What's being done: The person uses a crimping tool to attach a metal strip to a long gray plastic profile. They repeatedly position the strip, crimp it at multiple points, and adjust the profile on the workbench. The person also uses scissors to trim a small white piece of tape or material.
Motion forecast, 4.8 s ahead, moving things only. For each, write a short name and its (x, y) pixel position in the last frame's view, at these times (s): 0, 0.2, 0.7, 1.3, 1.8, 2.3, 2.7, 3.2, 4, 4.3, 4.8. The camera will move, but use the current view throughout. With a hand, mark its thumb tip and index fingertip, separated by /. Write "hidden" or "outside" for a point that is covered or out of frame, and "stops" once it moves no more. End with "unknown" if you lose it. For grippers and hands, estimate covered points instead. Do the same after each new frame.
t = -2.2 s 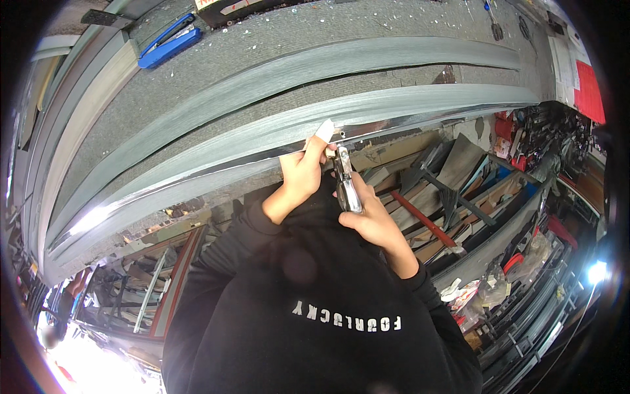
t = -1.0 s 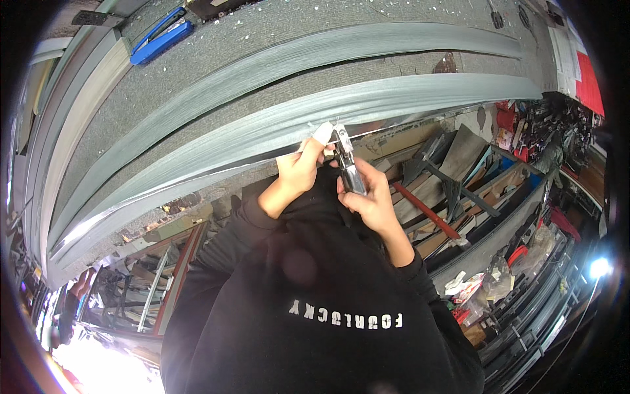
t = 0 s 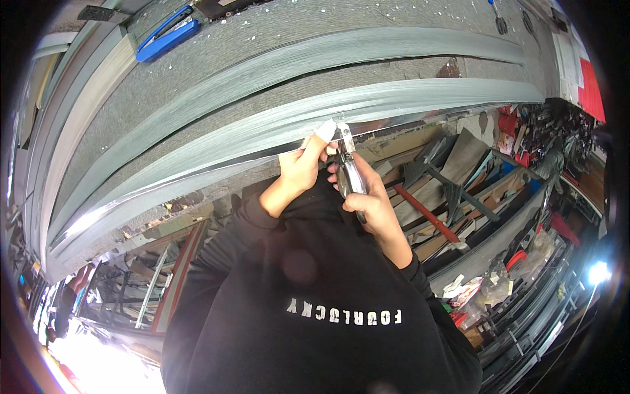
silver punch pliers: (348, 160) (347, 159) (345, 156) (343, 161) (372, 165) (360, 95) (365, 95) (369, 104) (388, 101) (398, 109) (107, 225)
long gray profile with shiny metal strip: (300, 128) (301, 128) (301, 126) (301, 122) (294, 119) (227, 128) (206, 141) (215, 144) (144, 173) (119, 181) (95, 211)
left hand: (322, 132)/(333, 137) (322, 132)/(334, 139) (321, 130)/(330, 133) (315, 125)/(326, 128) (316, 115)/(325, 123) (322, 102)/(334, 112) (278, 123)/(285, 123) (286, 116)/(299, 124) (79, 205)/(85, 204) (83, 203)/(90, 204) (81, 222)/(88, 220)
right hand: (346, 202)/(333, 154) (346, 201)/(333, 155) (343, 197)/(332, 160) (339, 211)/(334, 157) (377, 221)/(364, 161) (386, 156)/(339, 94) (391, 154)/(340, 93) (390, 164)/(341, 102) (394, 152)/(367, 90) (384, 149)/(364, 90) (129, 258)/(116, 227)

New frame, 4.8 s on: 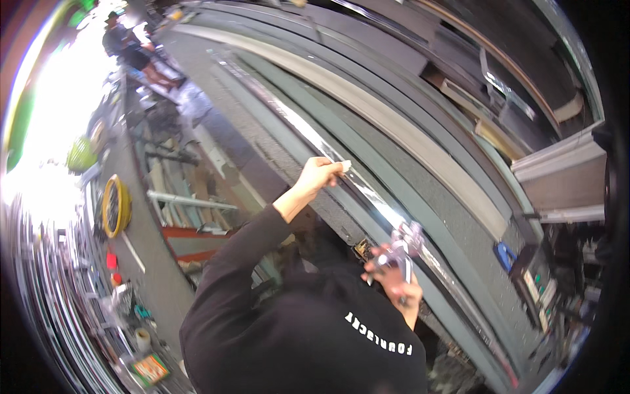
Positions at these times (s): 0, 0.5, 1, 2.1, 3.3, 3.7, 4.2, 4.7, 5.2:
silver punch pliers: (404, 248) (375, 210) (363, 220) (321, 218) (323, 215) (325, 212) stops
long gray profile with shiny metal strip: (366, 193) (335, 177) (338, 177) (331, 177) (344, 178) stops
left hand: (344, 163)/(342, 172) (340, 185)/(337, 194) (345, 179)/(344, 178) (327, 184)/(332, 186) (336, 174)/(339, 171) (331, 177)/(334, 177) (333, 176)/(332, 171) (334, 175)/(338, 173) (331, 178)/(335, 175)
right hand: (399, 293)/(386, 247) (342, 239)/(367, 204) (326, 243)/(354, 212) (293, 224)/(324, 214) (294, 226)/(319, 216) (298, 220)/(317, 207) (299, 223)/(313, 213) (296, 226)/(325, 214) (299, 223)/(318, 210)

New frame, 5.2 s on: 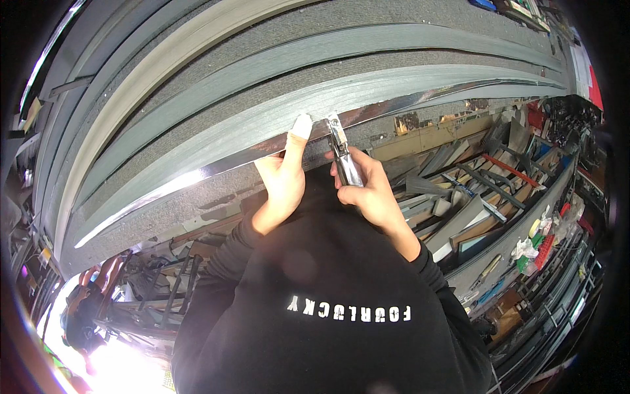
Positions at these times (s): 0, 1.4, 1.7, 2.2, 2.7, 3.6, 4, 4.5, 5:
silver punch pliers: (341, 149) (354, 99) (354, 109) (373, 99) (353, 108) (105, 246) (105, 248) (109, 241) (109, 241)
long gray profile with shiny metal strip: (313, 106) (261, 129) (247, 147) (189, 167) (143, 169) (81, 223) stops
left hand: (301, 128)/(297, 118) (303, 120)/(313, 132) (192, 175)/(197, 176) (85, 215)/(92, 216) (82, 219)/(89, 222) (83, 234)/(83, 233) (85, 241)/(84, 237) stops
right hand: (342, 196)/(329, 160) (370, 162)/(326, 108) (381, 164)/(334, 110) (392, 157)/(354, 99) (351, 171)/(337, 103) (109, 272)/(106, 243) (108, 272)/(106, 246) (112, 262)/(110, 246) (112, 261)/(108, 240)

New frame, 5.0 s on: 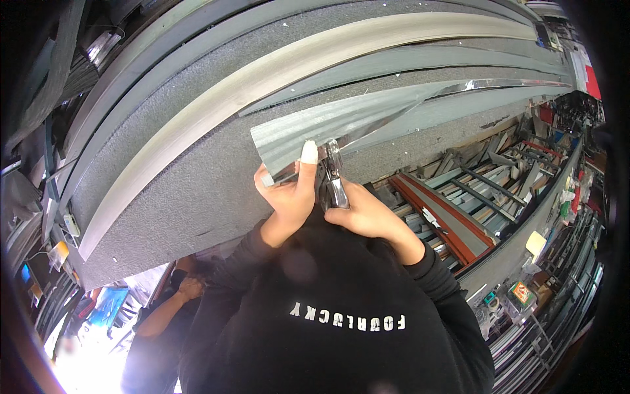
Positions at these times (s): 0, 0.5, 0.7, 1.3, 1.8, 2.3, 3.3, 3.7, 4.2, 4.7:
silver punch pliers: (333, 172) (337, 171) (335, 171) (337, 169) (334, 164) (335, 171) (343, 172) (406, 146) (394, 131) (415, 128)
long gray profile with shiny metal strip: (408, 97) (406, 96) (406, 95) (405, 93) (405, 92) (405, 94) (408, 93) (454, 68) stops
left hand: (309, 152)/(302, 141) (302, 142)/(297, 133) (303, 143)/(296, 134) (305, 154)/(298, 138) (303, 147)/(295, 131) (305, 149)/(299, 136) (299, 139)/(298, 133) (257, 130)/(308, 120) (279, 147)/(320, 152) (262, 126)/(282, 142)
right hand: (328, 209)/(319, 175) (341, 215)/(329, 180) (341, 211)/(334, 173) (337, 210)/(322, 174) (336, 204)/(323, 173) (339, 216)/(323, 171) (346, 217)/(330, 173) (385, 202)/(372, 158) (379, 191)/(353, 137) (394, 173)/(382, 127)

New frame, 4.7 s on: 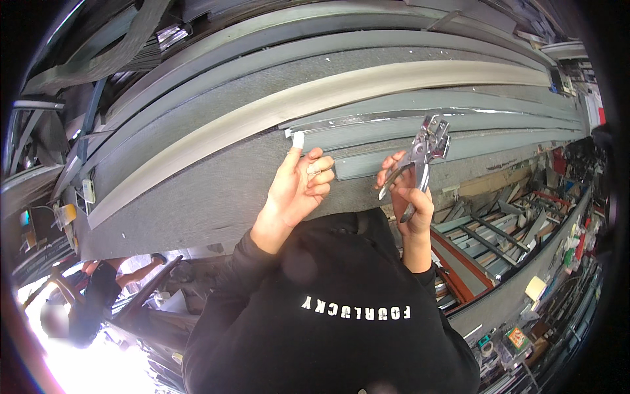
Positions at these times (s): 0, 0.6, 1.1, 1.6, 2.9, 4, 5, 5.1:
silver punch pliers: (423, 155) (419, 149) (426, 141) (389, 154) (385, 123) stops
long beige profile: (315, 95) (280, 111) (246, 69) (328, 59) stops
white tape strip: hidden hidden hidden hidden (288, 141) (347, 244) (367, 181) (366, 182)
crumpled white tape piece: hidden hidden hidden hidden (390, 190) (401, 180) hidden hidden
left hand: (299, 139)/(313, 155) (223, 152)/(201, 121) (194, 105)/(176, 88) (222, 117)/(287, 80) (288, 132)/(365, 140) (364, 255)/(392, 193) (374, 179)/(382, 139) (375, 184)/(382, 139)
right hand: (403, 193)/(397, 155) (402, 186)/(396, 150) (409, 177)/(403, 143) (387, 185)/(401, 149) (397, 187)/(398, 183) (400, 171)/(389, 179) (382, 185)/(379, 172) (378, 187)/(374, 173)

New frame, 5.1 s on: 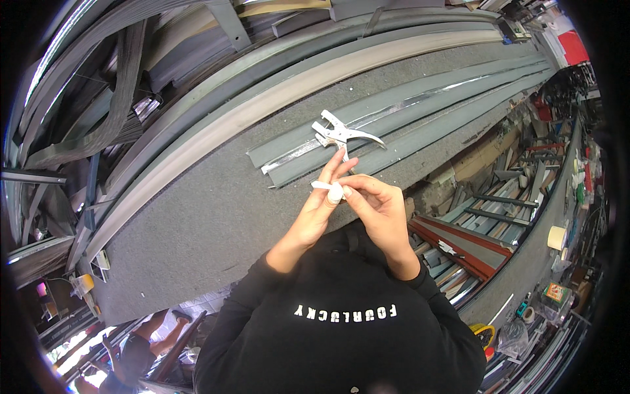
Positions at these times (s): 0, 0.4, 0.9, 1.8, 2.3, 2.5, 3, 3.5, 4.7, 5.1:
white tape strip: (334, 191) (315, 210) (328, 214) (334, 198) (334, 185) (336, 188) (315, 219) (297, 240) (311, 246) (303, 241)
crumpled white tape piece: hidden hidden hidden hidden hidden hidden hidden (382, 226) (347, 241) (343, 245)
left hand: (337, 189)/(341, 150) (320, 211)/(358, 159) (328, 206)/(371, 192) (330, 196)/(310, 133) (327, 181)/(334, 151) (335, 184)/(332, 151) (325, 218)/(307, 136) (296, 233)/(325, 134) (310, 249)/(287, 116) (306, 243)/(298, 122)
right hand: (345, 192)/(337, 180) (321, 226)/(322, 200) (335, 203)/(337, 202) (363, 205)/(353, 216) (362, 176)/(352, 193) (339, 195)/(351, 218) (321, 238)/(339, 247) (349, 232)/(367, 230) (324, 249)/(321, 252) (321, 252)/(316, 247)

